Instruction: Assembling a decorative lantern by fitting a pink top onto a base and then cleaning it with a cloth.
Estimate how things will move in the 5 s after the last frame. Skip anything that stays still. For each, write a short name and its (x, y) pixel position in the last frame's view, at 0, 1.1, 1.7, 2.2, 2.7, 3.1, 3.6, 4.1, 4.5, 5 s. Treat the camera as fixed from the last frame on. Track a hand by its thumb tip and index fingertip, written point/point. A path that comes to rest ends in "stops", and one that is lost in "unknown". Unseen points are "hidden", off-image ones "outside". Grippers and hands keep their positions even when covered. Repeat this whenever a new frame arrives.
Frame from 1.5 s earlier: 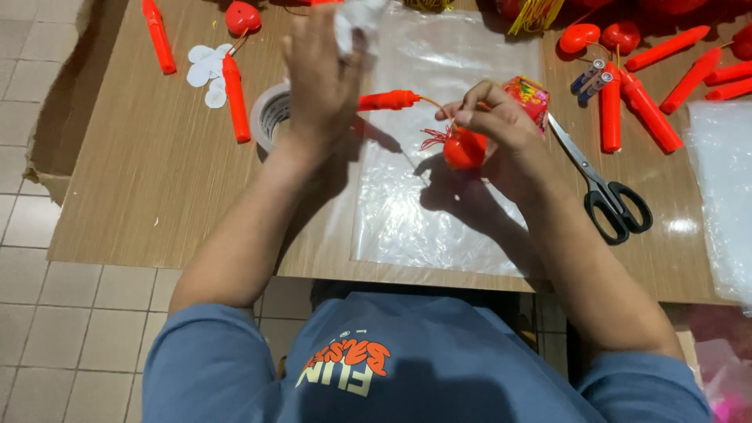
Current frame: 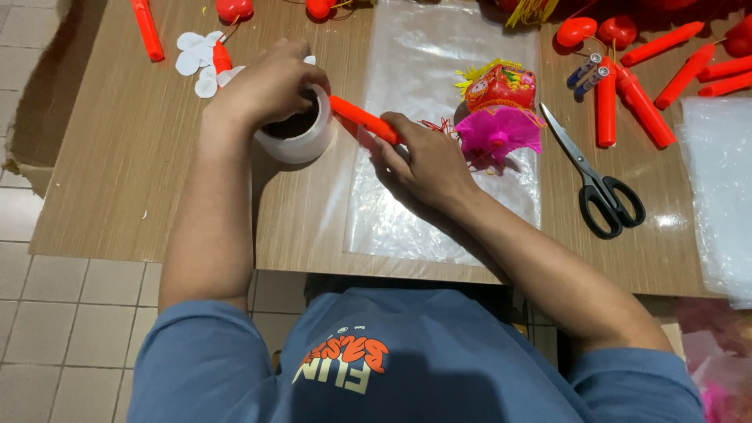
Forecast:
red lantern with pink top and handle: (498, 113) (511, 107) (515, 107) (513, 99) (495, 94) (485, 96) (494, 93) (508, 91) (512, 89) (517, 95)
white cloth: (230, 76) (294, 52) (281, 16) (327, 37) (460, 81) (464, 97) (464, 94) (456, 85) (447, 88) (434, 125)
left hand: (299, 100)/(326, 98) (296, 83)/(328, 46) outside (317, 15)/(322, 7) (445, 124)/(451, 87) (453, 131)/(462, 106) (449, 133)/(461, 106) (456, 133)/(457, 95) (451, 127)/(446, 95) (438, 115)/(445, 94)
right hand: (381, 143)/(383, 123) (416, 112)/(418, 106) (422, 182)/(418, 127) (450, 131)/(439, 116) (469, 83)/(438, 101) (493, 68)/(418, 91) (524, 58)/(456, 76) (492, 81)/(442, 95) (489, 85)/(456, 82) (446, 120)/(456, 90)

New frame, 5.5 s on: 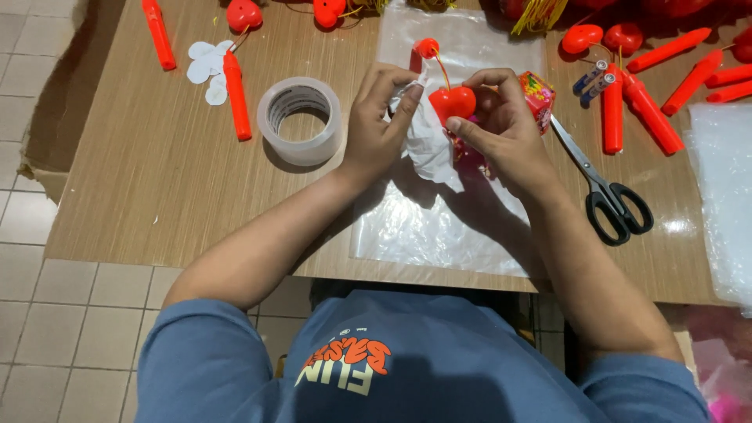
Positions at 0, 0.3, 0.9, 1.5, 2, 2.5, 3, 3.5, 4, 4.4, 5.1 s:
red lantern with pink top and handle: (529, 101) (533, 96) (528, 90) (515, 102) (505, 103) (501, 105) (497, 98) (504, 97) (495, 103) (472, 126) (466, 129)
white cloth: (428, 139) (443, 140) (431, 133) (434, 144) (407, 117) (410, 103) (413, 108) (412, 113) (417, 99) (448, 118) (434, 128)
left hand: (417, 89)/(422, 82) (438, 109)/(446, 85) (424, 96)/(420, 103) (442, 121)/(436, 111) (394, 87)/(396, 81) (387, 79)/(376, 65) (395, 85)/(385, 71) (401, 89)/(391, 75) (398, 88)/(379, 69) (450, 145)/(445, 112) (439, 136)/(445, 114)
right hand: (449, 123)/(467, 89) (450, 118)/(470, 87) (448, 116)/(472, 79) (442, 135)/(457, 107) (424, 160)/(418, 138) (506, 117)/(529, 93) (551, 70)/(556, 66) (621, 60)/(661, 46) (507, 99)/(516, 102) (473, 112)/(478, 118) (466, 121)/(464, 117)

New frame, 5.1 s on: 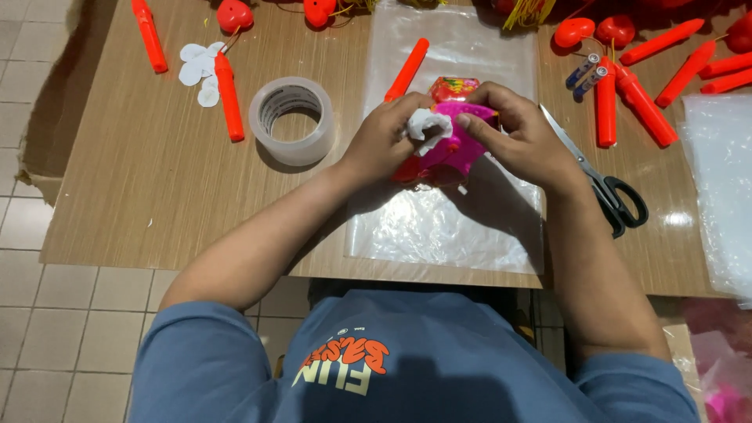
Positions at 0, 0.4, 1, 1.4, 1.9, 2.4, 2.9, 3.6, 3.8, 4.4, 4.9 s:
red lantern with pink top and handle: (458, 127) (450, 103) (449, 107) (455, 110) (450, 120) (452, 125) (453, 90) (443, 114) (446, 109) (445, 95) (464, 77)
white cloth: (428, 127) (404, 100) (393, 96) (426, 107) (410, 111) (415, 117) (396, 94) (405, 107) (403, 106) (403, 103) (395, 86)
left hand: (433, 134)/(439, 112) (412, 106)/(419, 85) (406, 102)/(398, 74) (434, 123)/(435, 99) (424, 107)/(425, 103) (434, 117)/(426, 112) (409, 84)/(416, 74) (426, 117)/(419, 99) (418, 114)/(418, 109) (423, 104)/(416, 99) (402, 103)/(403, 64)
right hand: (459, 119)/(457, 115) (457, 133)/(467, 119) (461, 127)/(453, 94) (464, 118)/(460, 112) (466, 127)/(455, 111) (467, 116)/(472, 96) (473, 109)/(479, 94) (465, 128)/(460, 112) (470, 114)/(474, 94) (471, 94)/(484, 78) (481, 98)/(481, 87)

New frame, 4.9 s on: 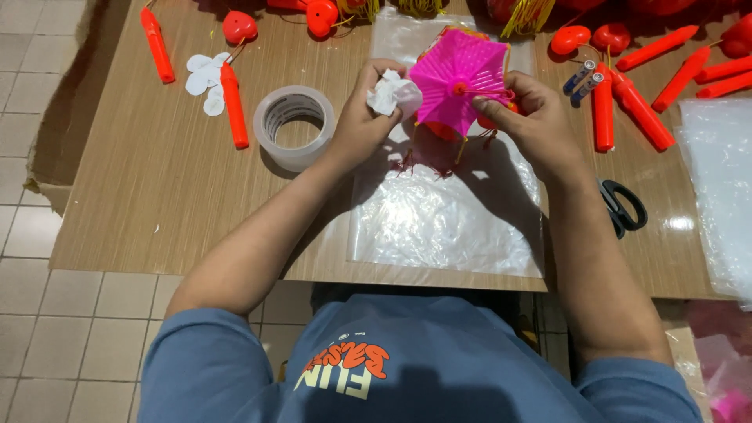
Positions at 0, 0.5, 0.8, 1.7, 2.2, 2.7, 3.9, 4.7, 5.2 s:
red lantern with pink top and handle: (459, 85) (442, 111) (443, 113) (439, 93) (461, 82) (440, 111) (464, 97) (441, 124) (435, 110)
white cloth: (394, 94) (418, 114) (406, 111) (390, 97) (381, 88) (402, 113) (389, 93) (407, 116) (387, 95)
left hand: (400, 111)/(401, 73) (407, 119)/(415, 106) (410, 124)/(414, 90) (404, 97)/(411, 85) (393, 85)/(393, 67) (419, 130)/(394, 86) (397, 90)/(405, 67) (419, 129)/(410, 100) (399, 98)/(403, 92)
right hand: (476, 104)/(477, 94) (461, 131)/(455, 115) (461, 134)/(455, 120) (480, 92)/(517, 93) (483, 94)/(472, 92) (452, 124)/(443, 116) (490, 91)/(493, 86) (453, 124)/(453, 116) (449, 133)/(451, 111)

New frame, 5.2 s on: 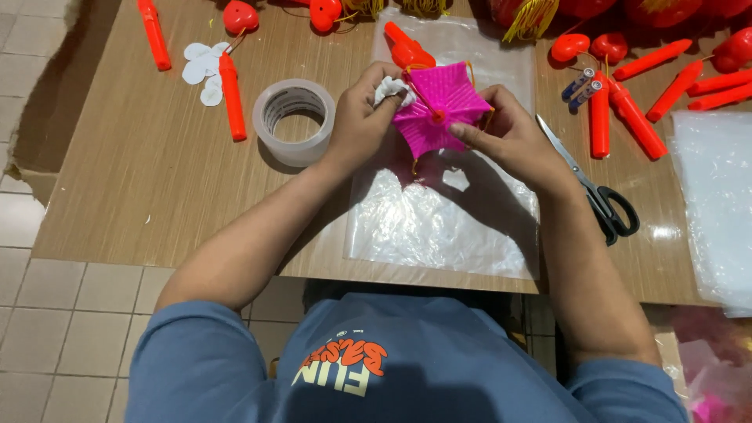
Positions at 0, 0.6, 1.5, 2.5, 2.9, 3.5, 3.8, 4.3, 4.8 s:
red lantern with pink top and handle: (441, 108) (450, 109) (452, 87) (438, 119) (442, 116) (472, 96) (445, 126) (441, 127) (431, 117)
white cloth: (392, 92) (400, 93) (392, 84) (401, 110) (405, 115) (388, 88) (423, 118) (417, 116) (399, 93)
left hand: (405, 95)/(409, 89) (411, 98)/(400, 75) (400, 78)/(400, 59) (414, 117)/(407, 93) (419, 127)/(421, 106) (400, 98)/(410, 67) (416, 118)/(410, 105) (427, 112)/(426, 107) (397, 79)/(405, 89)
right hand: (453, 132)/(456, 110) (473, 113)/(474, 105) (467, 113)/(465, 100) (460, 125)/(452, 117) (457, 117)/(456, 106) (499, 89)/(500, 85) (463, 112)/(464, 105) (459, 114)/(457, 99) (455, 120)/(458, 112)

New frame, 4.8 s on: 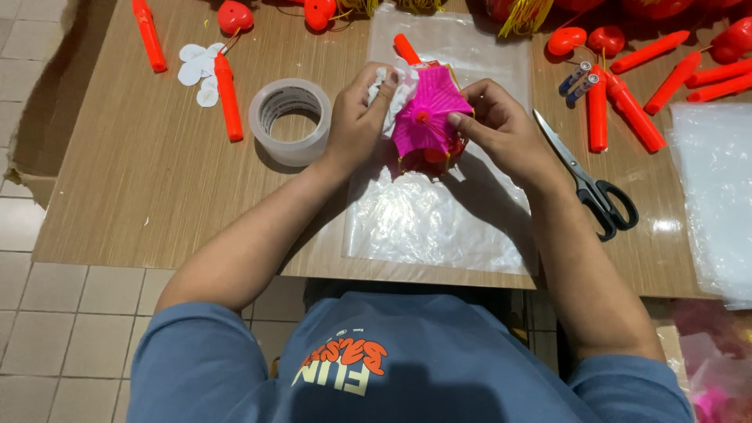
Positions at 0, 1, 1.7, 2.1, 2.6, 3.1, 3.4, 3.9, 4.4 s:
red lantern with pink top and handle: (428, 115) (418, 129) (433, 114) (438, 97) (436, 95) (450, 75) (431, 110) (423, 142) (419, 124)
white cloth: (395, 92) (399, 101) (407, 99) (393, 89) (424, 97) (360, 79) (379, 83) (378, 111) (369, 102)
left hand: (393, 77)/(401, 87) (410, 89)/(411, 96) (408, 110)/(417, 75) (402, 99)/(393, 70) (427, 124)/(420, 101) (355, 62)/(345, 45) (381, 87)/(384, 52) (401, 98)/(398, 101) (392, 88)/(378, 105)
right hand: (452, 118)/(454, 110) (442, 129)/(443, 127) (450, 120)/(447, 120) (464, 105)/(467, 107) (457, 112)/(455, 104) (479, 94)/(472, 73) (476, 107)/(474, 83) (477, 88)/(467, 100) (431, 156)/(454, 88)

